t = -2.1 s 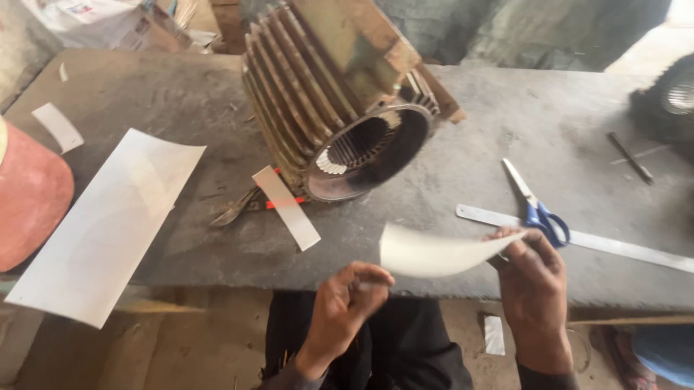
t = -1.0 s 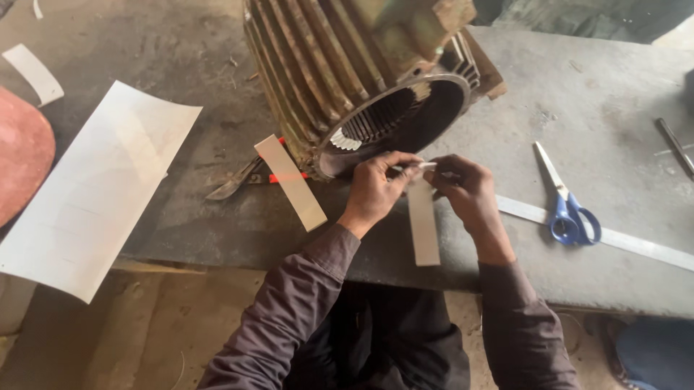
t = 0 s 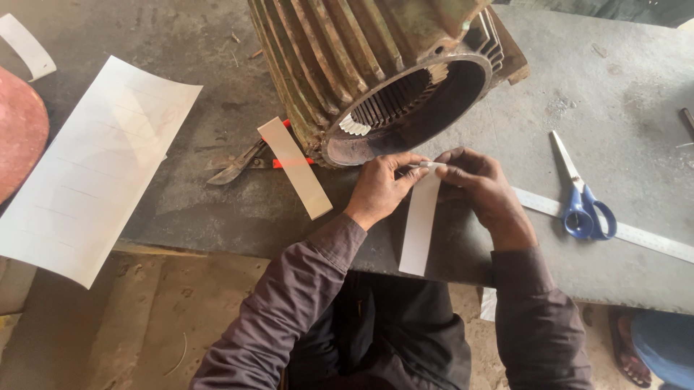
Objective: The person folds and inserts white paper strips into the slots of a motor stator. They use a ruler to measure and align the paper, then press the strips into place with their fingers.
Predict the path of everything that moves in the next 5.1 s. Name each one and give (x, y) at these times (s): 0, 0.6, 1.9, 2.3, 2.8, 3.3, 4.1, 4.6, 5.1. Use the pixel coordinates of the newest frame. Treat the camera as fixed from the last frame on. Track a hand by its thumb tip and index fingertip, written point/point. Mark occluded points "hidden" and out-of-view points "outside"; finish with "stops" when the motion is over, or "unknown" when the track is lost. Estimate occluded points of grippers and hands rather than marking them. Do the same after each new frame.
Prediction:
white paper strip: (420, 222) (430, 211) (410, 263) (400, 269) (393, 254) (391, 271) (394, 266) (393, 277) (393, 282)
left hand: (427, 170)/(428, 159) (424, 161)/(423, 158) (411, 235)/(410, 226) (398, 259)/(398, 251) (391, 252)/(390, 243) (391, 256)/(390, 248) (394, 259)/(387, 252) (396, 265)/(388, 256) (393, 270)/(391, 261)
right hand: (446, 165)/(444, 162) (483, 109)/(461, 120) (425, 245)/(425, 237) (408, 263)/(412, 257) (403, 260)/(403, 244) (402, 258)/(405, 249) (402, 267)/(403, 249) (403, 264)/(402, 256) (407, 265)/(408, 261)

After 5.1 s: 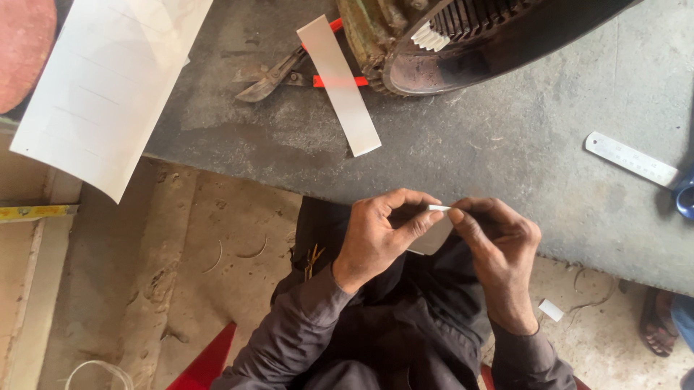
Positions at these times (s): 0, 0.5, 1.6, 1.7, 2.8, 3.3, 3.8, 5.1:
white paper strip: (434, 231) (433, 232) (411, 264) (334, 255) (412, 189) (410, 180) (413, 183) (418, 194)
steel ruler: (642, 164) (642, 164) (642, 164) (642, 164) outside (637, 218) (645, 201) (678, 232)
left hand: (437, 219)/(436, 206) (434, 215)/(434, 207) (401, 261)/(401, 255) (364, 289)/(354, 290) (479, 280)/(475, 207) (474, 271)/(475, 196) (473, 272)/(471, 196) (467, 277)/(458, 206)
right hand: (454, 214)/(456, 208) (455, 218)/(459, 212) (496, 270)/(512, 241) (670, 244)/outside (566, 173)/(572, 163) (492, 182)/(486, 173) (493, 165)/(487, 154) (515, 188)/(511, 177)

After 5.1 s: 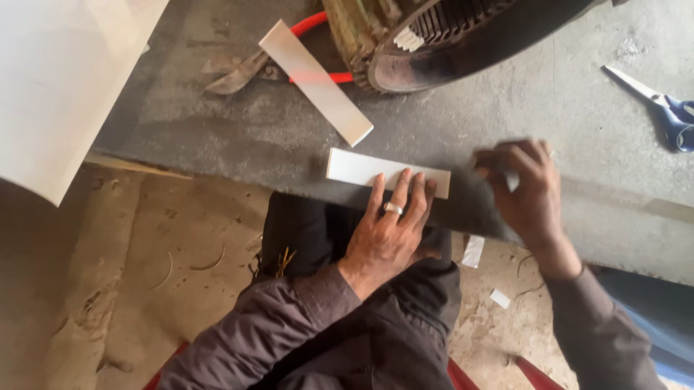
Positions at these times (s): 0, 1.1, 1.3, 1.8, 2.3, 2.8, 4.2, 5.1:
white paper strip: (388, 174) (484, 192) (457, 201) (430, 289) (375, 298) (352, 199) (373, 163) (375, 167)
steel ruler: (607, 198) (608, 198) (608, 198) (608, 198) (608, 198) (608, 198) (567, 164) (566, 188)
left hand: (435, 253)/(427, 183) (350, 189)/(327, 162) (382, 204)/(362, 158) (416, 260)/(400, 245) (451, 248)/(447, 230) (438, 176)/(425, 168) (451, 237)/(423, 177) (437, 240)/(419, 181)
right hand: (476, 166)/(473, 154) (522, 232)/(532, 222) (507, 245)/(510, 235) (453, 262)/(467, 232) (439, 239)/(439, 231) (505, 179)/(520, 153) (442, 151)/(436, 142) (449, 181)/(441, 168)

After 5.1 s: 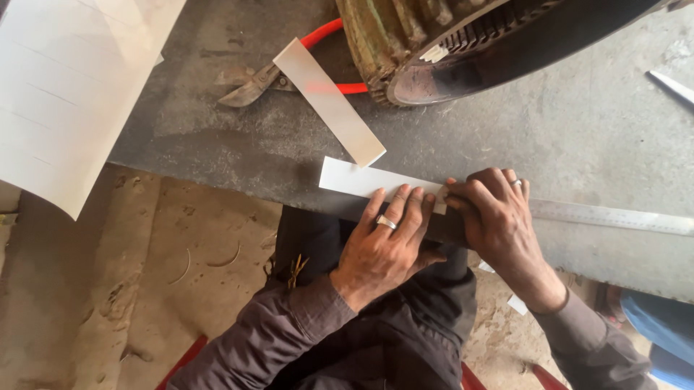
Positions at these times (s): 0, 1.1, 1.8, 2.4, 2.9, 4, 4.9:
white paper strip: (382, 184) (402, 191) stops
white paper strip: (330, 103) (333, 103) (393, 210) (409, 200) (447, 218) (405, 251) (387, 306)
steel ruler: (586, 214) (631, 226) (674, 238) (679, 236) (677, 238) outside (543, 203)
left hand: (445, 261)/(428, 199) (370, 197)/(359, 146) (501, 239)/(484, 229) (476, 228)/(498, 208) (482, 245)/(500, 221) (539, 262)/(515, 247) (472, 298)/(457, 291)
right hand: (460, 200)/(451, 186) (507, 188)/(515, 179) (522, 195)/(534, 184) (525, 192)/(537, 183) (526, 195)/(537, 187) (556, 212)/(571, 205) (670, 236)/outside

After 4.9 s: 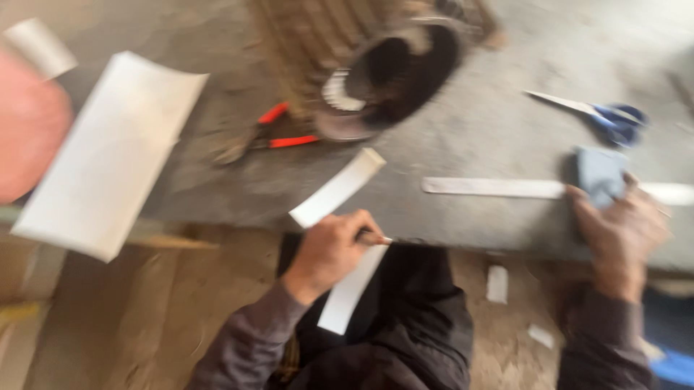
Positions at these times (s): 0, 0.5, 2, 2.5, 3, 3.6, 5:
white paper strip: (354, 287) (312, 311) (282, 312) (264, 315) (280, 307) (234, 333) outside
phone in dark flip case: (602, 179) (477, 180) (114, 121) (126, 138) (124, 145) (118, 126) (429, 324)
left hand: (385, 234)/(375, 233) (336, 255)/(328, 255) (291, 266)/(289, 268) (274, 263)/(273, 268) (294, 251)/(294, 252) (233, 285)/(230, 288) outside
right hand: (566, 192)/(631, 173) (440, 206)/(460, 156) (113, 135)/(133, 91) (113, 126)/(133, 89) (188, 181)/(207, 141) (88, 118)/(122, 97) (437, 310)/(432, 279)

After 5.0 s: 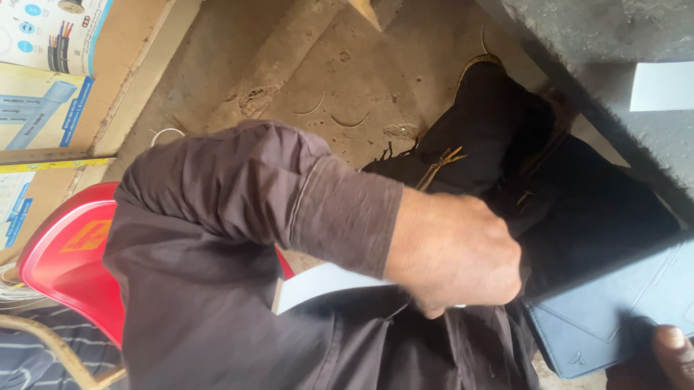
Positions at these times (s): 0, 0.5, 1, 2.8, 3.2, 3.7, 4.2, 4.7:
white paper strip: (331, 282) (336, 327) (374, 316) hidden (584, 355) (685, 318) outside outside
phone in dark flip case: (618, 309) (609, 348) (632, 384) hidden hidden hidden hidden hidden
left hand: (421, 315)/(456, 292) (411, 340)/(427, 332) (434, 366)/(436, 348) (534, 290)/(526, 258) outside outside outside outside
right hand: (641, 305)/(660, 264) (642, 331)/(653, 287) (657, 361)/(659, 315) outside outside outside outside outside

